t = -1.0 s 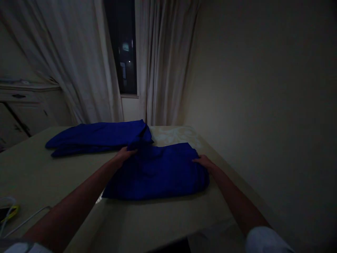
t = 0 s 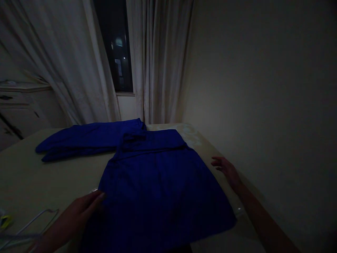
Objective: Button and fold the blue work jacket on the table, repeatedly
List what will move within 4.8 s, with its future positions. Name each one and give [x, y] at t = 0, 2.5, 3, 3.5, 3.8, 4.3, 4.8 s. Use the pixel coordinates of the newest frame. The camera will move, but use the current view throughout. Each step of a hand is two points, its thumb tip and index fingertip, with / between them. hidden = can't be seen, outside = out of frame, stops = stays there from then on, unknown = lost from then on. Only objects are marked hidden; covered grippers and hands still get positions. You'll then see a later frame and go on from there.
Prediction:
blue work jacket: [155, 184] hidden [158, 176] [160, 173] stops
right hand: [218, 158]/[210, 158] [213, 154]/[216, 154] stops

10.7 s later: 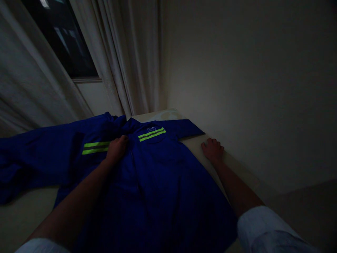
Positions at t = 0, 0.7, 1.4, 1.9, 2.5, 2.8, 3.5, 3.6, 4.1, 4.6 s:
blue work jacket: [144, 179] [145, 183] [141, 189] [136, 205] [138, 209] [138, 212] [140, 212] stops
left hand: [127, 140]/[127, 139] [133, 163]/[134, 164] [143, 230]/[147, 230] outside outside outside outside outside outside outside
right hand: [204, 143]/[208, 142] [204, 143]/[208, 142] [205, 144]/[208, 143] [183, 197]/[179, 185] outside outside outside outside outside outside

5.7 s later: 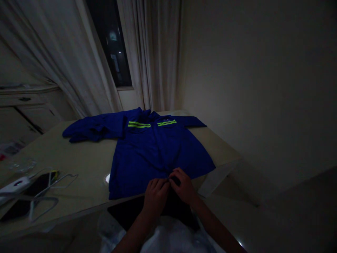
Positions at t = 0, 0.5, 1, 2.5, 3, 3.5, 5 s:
blue work jacket: [159, 148] [159, 148] [158, 148] [156, 142] [156, 142] [157, 144] [158, 152]
left hand: [167, 186]/[170, 185] [167, 185]/[169, 185] [166, 184]/[170, 183] [147, 114]/[145, 110] [143, 122]/[147, 120] [144, 131]/[148, 129] [162, 131]/[162, 128]
right hand: [171, 179]/[168, 178] [171, 181]/[169, 180] [171, 174]/[168, 172] [159, 121]/[158, 118] [164, 119]/[162, 119] [169, 126]/[169, 125] [202, 125]/[206, 125]

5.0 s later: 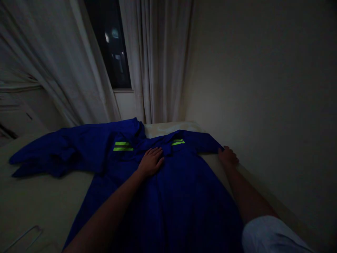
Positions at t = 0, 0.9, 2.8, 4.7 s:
blue work jacket: [157, 183] [160, 183] [156, 185] outside
left hand: [164, 159]/[164, 152] [164, 157]/[164, 152] [143, 136]/[139, 130] unknown
right hand: [220, 149]/[224, 147] [221, 140]/[223, 136] [202, 153]/[200, 152] outside

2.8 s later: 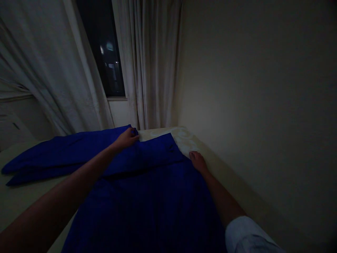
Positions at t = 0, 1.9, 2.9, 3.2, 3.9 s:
blue work jacket: [150, 186] [139, 251] [181, 195] [189, 191] [193, 147]
right hand: [190, 154]/[189, 154] [276, 241]/[255, 223] [206, 169]/[200, 161] [159, 230]/[163, 200] [186, 163]/[182, 154]

